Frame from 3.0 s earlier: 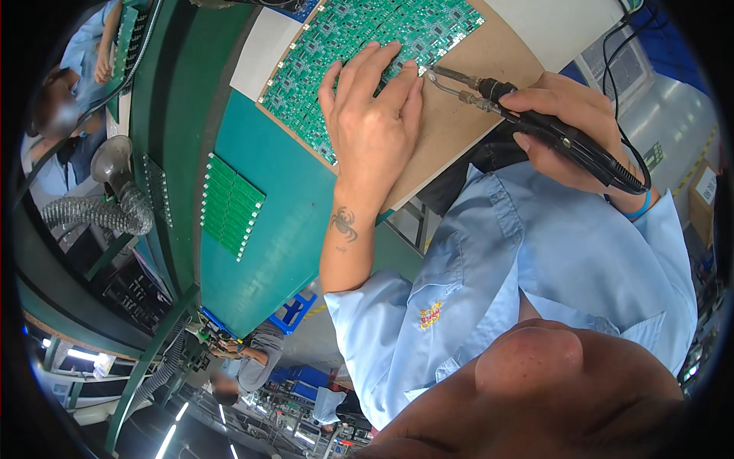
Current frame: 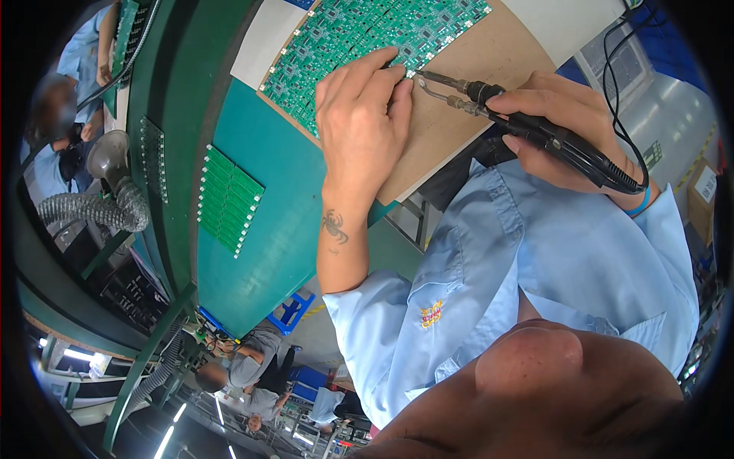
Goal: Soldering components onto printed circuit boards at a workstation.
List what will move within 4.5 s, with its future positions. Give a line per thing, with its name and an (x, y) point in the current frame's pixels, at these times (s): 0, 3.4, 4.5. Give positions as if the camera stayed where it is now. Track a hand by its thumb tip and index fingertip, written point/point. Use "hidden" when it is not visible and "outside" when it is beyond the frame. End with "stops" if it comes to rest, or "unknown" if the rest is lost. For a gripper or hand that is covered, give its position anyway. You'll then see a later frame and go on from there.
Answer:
black soldering iron with solder feeder: (539, 130) (598, 24) (540, 58)
brown cardboard sheet: (419, 75) (419, 75) (414, 59)
left hand: (403, 86)/(401, 75) (404, 83)/(403, 73) (318, 138)/(278, 121)
right hand: (521, 144)/(493, 110) (571, 10)/outside (519, 91)/(518, 48)

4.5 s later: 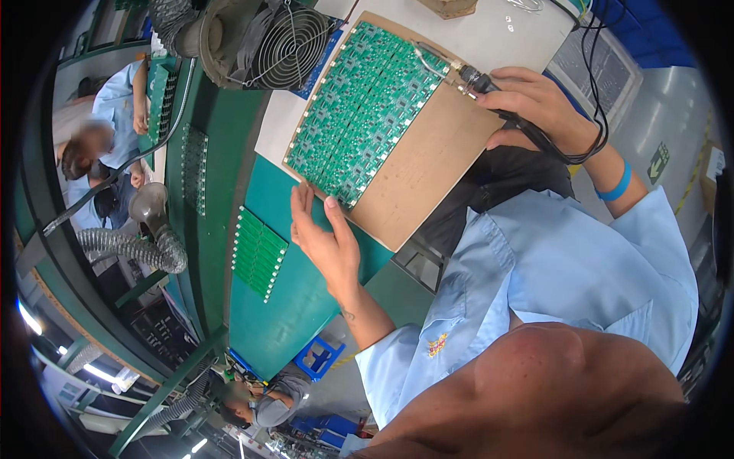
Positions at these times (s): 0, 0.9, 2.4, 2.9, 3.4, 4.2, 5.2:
black soldering iron with solder feeder: (505, 103) (530, 90) (504, 164) (502, 158) (504, 160) (506, 163) (491, 175)
brown cardboard sheet: (392, 133) (408, 124) stops
left hand: (331, 201)/(298, 187) (381, 158)/(361, 133) unknown
right hand: (494, 138)/(482, 101) (514, 112)/(495, 74) (492, 176)/(459, 157) (490, 171)/(455, 150) (494, 172)/(461, 150) (495, 176)/(463, 155) (482, 188)/(450, 167)

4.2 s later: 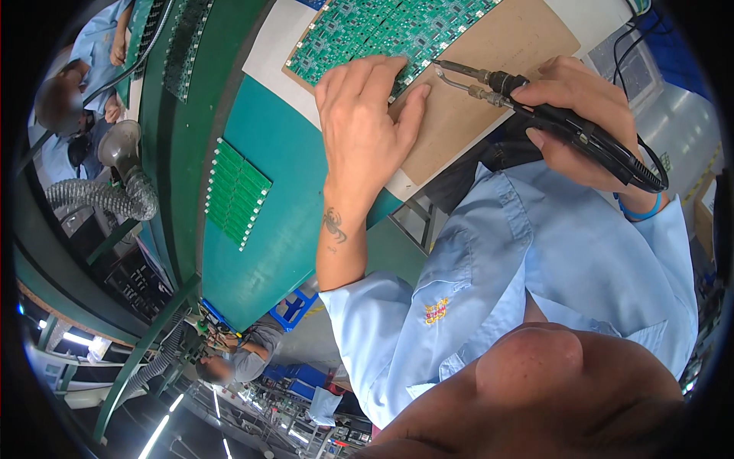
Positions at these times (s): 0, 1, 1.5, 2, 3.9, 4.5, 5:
black soldering iron with solder feeder: (560, 122) (538, 131) (536, 128) (540, 134) (543, 128) (545, 124) (621, 35)
right hand: (540, 134)/(516, 100) (522, 143)/(494, 111) (520, 142)/(492, 107) (525, 147)/(499, 112) (525, 140)/(494, 106) (530, 142)/(500, 105) (580, 17)/outside

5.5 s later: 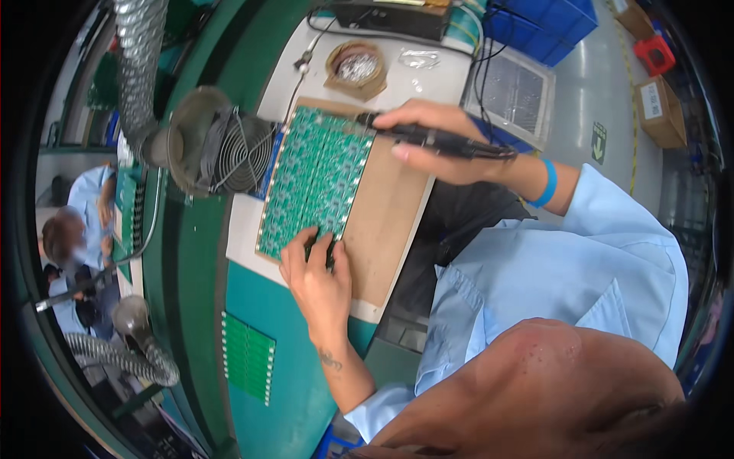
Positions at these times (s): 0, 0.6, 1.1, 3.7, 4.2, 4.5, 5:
black soldering iron with solder feeder: (427, 138) (425, 176) (432, 223) hidden (423, 244) (417, 242) (421, 237)
left hand: (341, 246)/(333, 236) (351, 248)/(334, 232) (355, 252)/(336, 237) unknown
right hand: (401, 154)/(381, 126) (413, 196)/(386, 174) (432, 240)/(400, 224) unknown

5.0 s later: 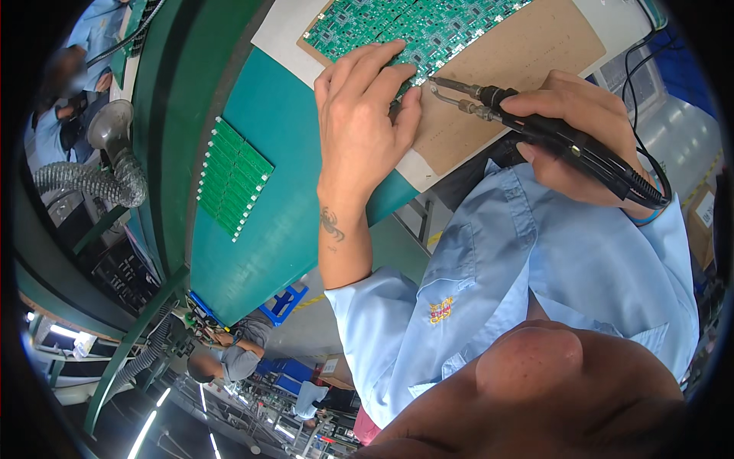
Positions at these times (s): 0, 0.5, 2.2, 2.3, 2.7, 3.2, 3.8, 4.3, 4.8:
black soldering iron with solder feeder: (550, 133) (624, 35) (546, 139) (546, 138) (576, 109) (632, 40) (581, 108) (548, 110) (523, 104)
right hand: (534, 151)/(507, 108) (604, 9)/outside (526, 154)/(501, 112) (526, 156)/(503, 113) (559, 121)/(541, 73) (598, 16)/outside (563, 122)/(555, 83) (519, 132)/(512, 100) (505, 126)/(499, 101)

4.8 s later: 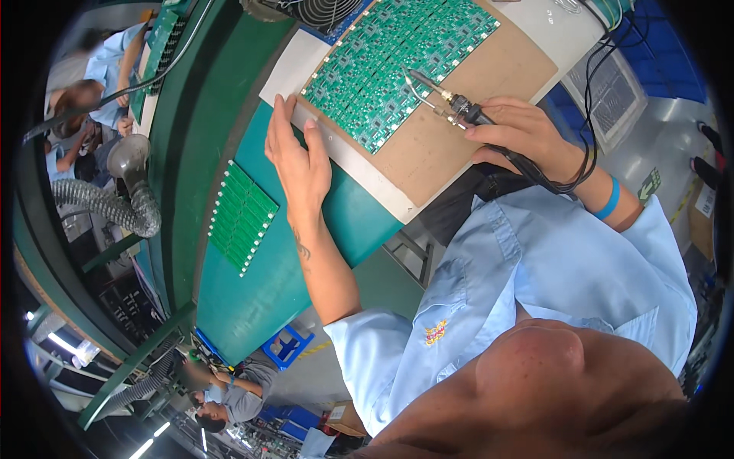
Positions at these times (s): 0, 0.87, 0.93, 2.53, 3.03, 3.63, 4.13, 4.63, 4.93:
black soldering iron with solder feeder: (493, 134) (532, 132) (527, 138) (502, 170) (501, 168) (505, 174) (531, 144) (589, 44) (573, 58)
large green populated circuit board panel: (398, 63) (393, 78) stops
left hand: (311, 125)/(284, 100) (362, 119)/(352, 88) (380, 127)/(380, 105) unknown
right hand: (481, 157)/(471, 135) (510, 151)/(497, 128) (514, 157)/(499, 134) (498, 179)/(470, 157) (498, 179)/(470, 157) (499, 184)/(475, 160) (521, 154)/(499, 120) (553, 24)/outside (543, 63)/(546, 29)

